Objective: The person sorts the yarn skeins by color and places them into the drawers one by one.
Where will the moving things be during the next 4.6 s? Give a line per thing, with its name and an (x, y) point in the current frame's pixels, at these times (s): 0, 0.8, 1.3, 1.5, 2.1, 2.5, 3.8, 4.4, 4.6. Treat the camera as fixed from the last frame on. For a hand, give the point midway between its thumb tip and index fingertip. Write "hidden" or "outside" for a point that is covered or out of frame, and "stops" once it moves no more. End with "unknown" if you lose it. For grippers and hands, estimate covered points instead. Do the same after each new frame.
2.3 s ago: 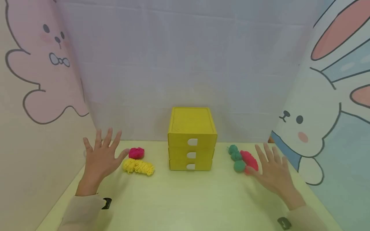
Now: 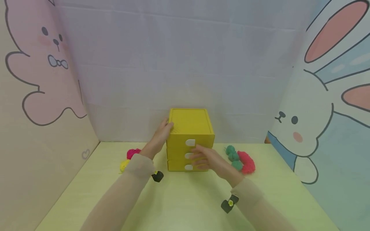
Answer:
yellow top drawer with white handle: (190, 141) (190, 141) (190, 141) (190, 141) (190, 143) (191, 145) (192, 155) (192, 158) (192, 159)
right hand: (192, 149) (188, 144) (187, 144) (188, 144) (188, 146) (189, 149) (190, 167) (189, 173) (189, 173)

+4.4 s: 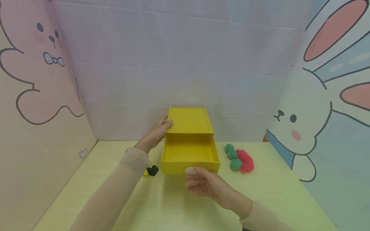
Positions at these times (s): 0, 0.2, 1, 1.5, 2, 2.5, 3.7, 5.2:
single green yarn ball: (235, 165) (235, 165) (235, 165) (235, 165) (235, 165) (235, 165) (235, 160) (181, 146)
right hand: (187, 172) (187, 172) (189, 170) (193, 174) (231, 169) (235, 159) (231, 161) (177, 148)

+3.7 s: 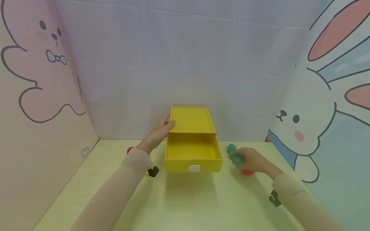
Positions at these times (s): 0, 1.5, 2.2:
single green yarn ball: (238, 160) (184, 146) (178, 150)
right hand: (233, 161) (179, 147) (173, 151)

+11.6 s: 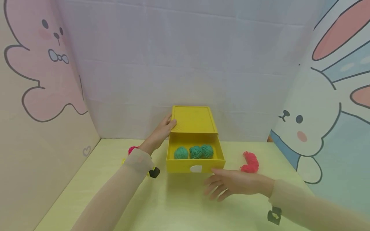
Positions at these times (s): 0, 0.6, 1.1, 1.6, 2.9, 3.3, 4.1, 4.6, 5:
yellow top drawer with white handle: (195, 157) (195, 157) (194, 151) (194, 144) (193, 140) stops
right hand: (208, 179) (196, 169) (192, 159) (192, 148) (192, 142) (194, 151) (190, 155) (189, 155) (189, 159)

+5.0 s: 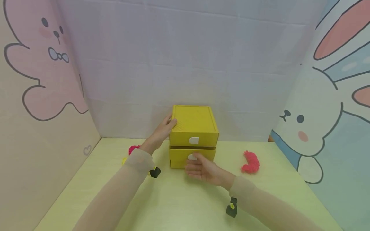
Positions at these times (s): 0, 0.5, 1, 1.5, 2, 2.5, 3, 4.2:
yellow middle drawer with white handle: (193, 155) (193, 159) (193, 163) stops
right hand: (189, 158) (189, 166) (189, 175) (190, 180) (194, 183) (229, 188) (249, 164) (248, 160)

